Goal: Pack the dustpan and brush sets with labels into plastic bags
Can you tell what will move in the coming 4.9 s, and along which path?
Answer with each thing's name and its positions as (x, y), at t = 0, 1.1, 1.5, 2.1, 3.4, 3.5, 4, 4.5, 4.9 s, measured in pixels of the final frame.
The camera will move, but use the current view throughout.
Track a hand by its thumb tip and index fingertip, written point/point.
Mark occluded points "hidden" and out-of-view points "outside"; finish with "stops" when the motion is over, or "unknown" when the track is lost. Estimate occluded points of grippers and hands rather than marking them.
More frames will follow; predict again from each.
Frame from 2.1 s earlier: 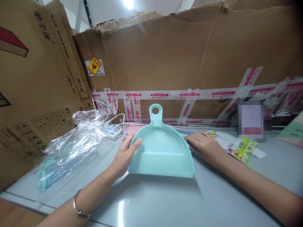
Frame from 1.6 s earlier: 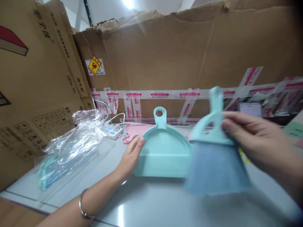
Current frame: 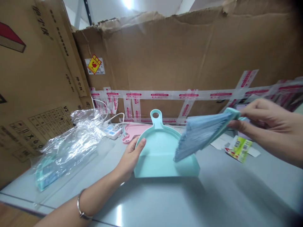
mint green dustpan: (164, 152) (176, 159) (174, 163) (170, 167) (163, 155) (163, 155) (165, 159) (163, 154) (157, 147)
mint brush with blue bristles: (211, 129) (168, 165) (170, 156) (168, 161) (162, 151) (162, 151) (164, 156) (162, 151) (156, 147)
yellow-green product label: (239, 149) (239, 149) (239, 149) (239, 149) (239, 149) (238, 149) (238, 151) (229, 137) (159, 170)
left hand: (146, 138)/(148, 134) (160, 154)/(155, 143) (163, 160)/(157, 143) (158, 149)/(158, 148) (152, 143)/(151, 142) (152, 144)/(152, 144) (155, 147)/(154, 144) (152, 144)/(151, 141) (151, 142)/(149, 141)
right hand: (230, 120)/(226, 120) (170, 133)/(177, 118) (165, 134)/(171, 142) (162, 139)/(160, 140) (204, 175)/(200, 176) (213, 141)/(213, 142) (236, 140)/(255, 138) (229, 135)/(237, 131) (166, 153)/(174, 153)

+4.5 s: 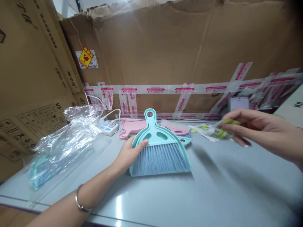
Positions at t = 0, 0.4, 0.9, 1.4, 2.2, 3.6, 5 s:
mint green dustpan: (159, 148) (153, 142) (155, 144) (163, 142) (204, 122) (179, 158) (171, 142)
mint brush with blue bristles: (157, 145) (152, 140) (154, 143) (162, 141) (203, 120) (177, 155) (170, 139)
yellow-green product label: (222, 129) (153, 163) (157, 151) (164, 147) (207, 125) (182, 155) (174, 142)
clear plastic bag: (68, 138) (68, 138) (68, 138) (68, 138) (120, 128) (163, 133) (166, 126)
left hand: (148, 139)/(147, 136) (146, 137)/(145, 136) (153, 148)/(147, 136) (155, 145)/(150, 133) (124, 145)/(137, 147) (159, 148)/(166, 146) (164, 146)/(156, 134)
right hand: (222, 127)/(230, 123) (161, 147)/(169, 146) (166, 139)/(173, 140) (169, 141)/(167, 134) (204, 123)/(208, 114) (181, 150)/(178, 144) (186, 141)/(190, 154)

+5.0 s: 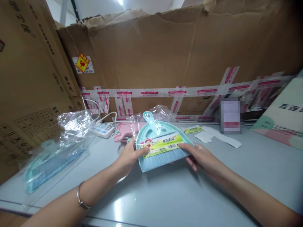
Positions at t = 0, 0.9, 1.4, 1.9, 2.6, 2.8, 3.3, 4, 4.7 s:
mint green dustpan: (162, 144) (164, 146) (157, 140) (160, 134) (162, 129) (164, 129) (161, 132) (164, 134) (166, 132)
mint brush with blue bristles: (161, 141) (163, 143) (156, 137) (159, 131) (162, 126) (163, 126) (160, 129) (163, 130) (165, 130)
yellow-green product label: (161, 144) (163, 143) (156, 136) (159, 135) (165, 136) (167, 139) (164, 139) (167, 141) (166, 130)
clear plastic bag: (156, 129) (159, 134) (154, 135) (159, 136) (161, 139) (163, 139) (161, 141) (165, 142) (163, 139)
left hand: (153, 148)/(148, 136) (152, 147)/(150, 138) (149, 143)/(149, 135) (150, 147)/(148, 135) (149, 143)/(143, 132) (146, 184)/(138, 120) (148, 145)/(148, 139) (162, 174)/(166, 153) (138, 168)/(138, 126)
right hand: (176, 143)/(180, 155) (179, 141)/(175, 134) (175, 149)/(174, 148) (175, 144)/(179, 152) (177, 146)/(177, 140) (179, 145)/(181, 141) (176, 144)/(174, 139) (177, 147)/(178, 142) (178, 145)/(180, 141)

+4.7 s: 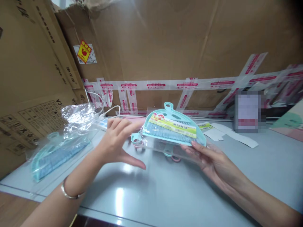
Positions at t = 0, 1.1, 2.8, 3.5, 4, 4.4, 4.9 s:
mint green dustpan: (172, 128) (168, 131) outside stops
mint brush with blue bristles: (172, 125) (167, 129) outside stops
yellow-green product label: (173, 125) (168, 138) outside stops
clear plastic bag: (171, 135) (168, 134) (302, 173) stops
pink dustpan: (135, 122) (135, 122) (135, 122) (131, 125) (134, 141) (162, 135) (149, 161)
left hand: (142, 165)/(143, 120) (150, 141)/(144, 124) (131, 123)/(132, 128) (118, 126)/(118, 127) (109, 122)/(114, 123) (124, 122)/(122, 107) (144, 136)/(150, 136)
right hand: (188, 142)/(190, 138) (187, 146)/(197, 125) unknown

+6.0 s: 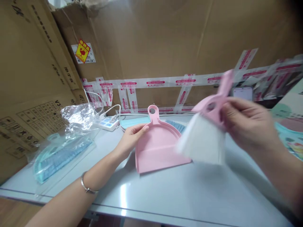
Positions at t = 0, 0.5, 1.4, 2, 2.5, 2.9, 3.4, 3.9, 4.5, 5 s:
pink dustpan: (159, 144) (164, 153) (175, 168) (176, 177) (175, 178) (173, 177) (170, 167) (162, 138) (161, 140) (159, 140)
pink brush with white bristles: (209, 121) (171, 147) (175, 160) (183, 173) (181, 173) (180, 172) (168, 158) (159, 132) (156, 136) (154, 136)
yellow-green product label with white back: (238, 130) (238, 130) (238, 130) (238, 130) (238, 130) (238, 130) (238, 130) (238, 130) (233, 122) (230, 117)
left hand: (150, 126)/(153, 124) (163, 139)/(163, 133) (168, 146)/(169, 148) (175, 156)/(167, 162) (174, 157)/(168, 163) (174, 158)/(170, 163) (164, 145)/(163, 149) (153, 130)/(149, 124) stops
right hand: (217, 107)/(213, 107) (173, 131)/(168, 128) (164, 137)/(170, 145) (170, 128)/(171, 136) (168, 128)/(172, 137) (166, 132)/(170, 137) (170, 145)/(171, 142) (228, 123)/(233, 123) unknown

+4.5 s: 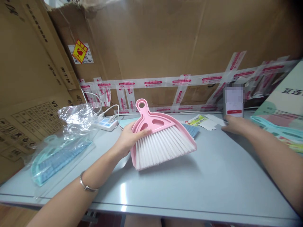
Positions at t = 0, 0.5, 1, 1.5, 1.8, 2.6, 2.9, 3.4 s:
pink dustpan: (160, 137) (159, 137) (154, 131) (155, 130) (154, 129) (164, 132) stops
pink brush with white bristles: (157, 132) (156, 132) (151, 127) (153, 126) (152, 126) (162, 129) stops
yellow-green product label with white back: (225, 118) (223, 113) hidden (161, 134) (160, 130) (170, 129) (174, 128) (178, 129)
clear plastic bag: (76, 120) (76, 120) (76, 120) (76, 120) (76, 120) (76, 120) (77, 120) (94, 108)
left hand: (154, 131)/(150, 124) (152, 130)/(149, 124) (149, 125)/(145, 122) (152, 126)/(148, 122) (154, 130)/(147, 120) (133, 114)/(130, 111) (104, 115)/(102, 113) (106, 110)/(100, 98)

